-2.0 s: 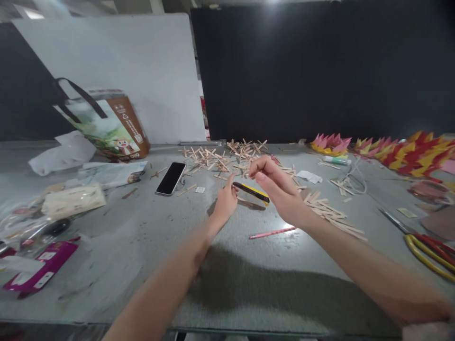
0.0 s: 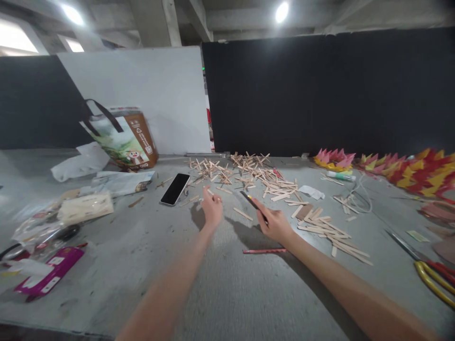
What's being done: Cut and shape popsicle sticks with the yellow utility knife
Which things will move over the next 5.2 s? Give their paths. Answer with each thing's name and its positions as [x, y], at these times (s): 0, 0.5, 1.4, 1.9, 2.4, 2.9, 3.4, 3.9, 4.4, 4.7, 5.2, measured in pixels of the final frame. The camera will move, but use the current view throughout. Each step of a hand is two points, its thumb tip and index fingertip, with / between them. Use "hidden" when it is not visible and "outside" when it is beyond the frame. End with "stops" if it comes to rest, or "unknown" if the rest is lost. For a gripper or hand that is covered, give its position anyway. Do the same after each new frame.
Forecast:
short wooden popsicle stick: [211, 194] [213, 190] [210, 191] [216, 192] [234, 194] [236, 195] stops
left hand: [218, 197]/[215, 186] [219, 193]/[209, 182] [216, 192]/[204, 187] [221, 193]/[210, 186] [241, 196]/[233, 187] [242, 199]/[235, 191] [242, 199]/[236, 200] [242, 201]/[241, 196] [241, 203]/[241, 195] [242, 200]/[241, 197] [239, 203]/[241, 196]

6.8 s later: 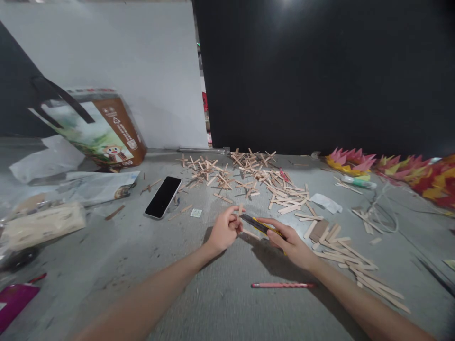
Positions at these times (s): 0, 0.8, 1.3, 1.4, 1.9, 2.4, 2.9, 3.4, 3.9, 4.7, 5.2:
yellow and black utility knife: [262, 227] [252, 239] [267, 218] [264, 223] [262, 227] [262, 227] [261, 228] [262, 229] stops
left hand: [242, 223]/[244, 213] [240, 225]/[240, 208] [242, 210]/[236, 209] [243, 211]/[237, 210] [245, 213]/[239, 215] [245, 214]/[239, 214] [245, 214]/[241, 209] [245, 214]/[243, 209] [246, 218]/[245, 210] stops
right hand: [269, 231]/[258, 221] [259, 234]/[249, 229] [269, 226]/[264, 212] [265, 229]/[258, 214] [263, 233]/[254, 217] [262, 233]/[254, 216] [263, 236]/[254, 217] [263, 236]/[255, 217] [264, 235]/[255, 218] stops

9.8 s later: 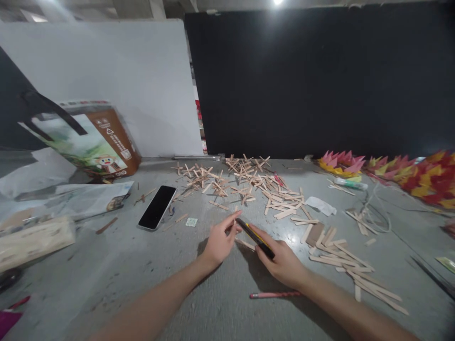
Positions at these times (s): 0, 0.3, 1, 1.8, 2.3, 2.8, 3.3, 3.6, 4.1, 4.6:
left hand: [239, 223]/[241, 213] [237, 222]/[238, 210] [231, 219]/[230, 208] [242, 223]/[237, 219] [242, 223]/[237, 218] [242, 223]/[237, 219] [242, 223]/[237, 219] [240, 224]/[236, 219] [238, 226]/[234, 216] [243, 231]/[239, 218]

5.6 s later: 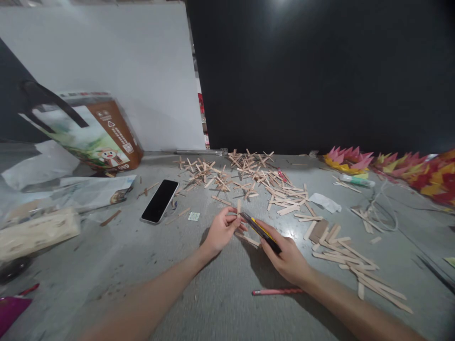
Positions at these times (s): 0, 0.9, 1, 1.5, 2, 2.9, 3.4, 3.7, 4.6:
left hand: [244, 218]/[238, 215] [243, 219]/[244, 213] [245, 220]/[243, 212] [245, 221]/[244, 213] [244, 219]/[244, 214] [248, 226]/[246, 215] [244, 218]/[241, 217] stops

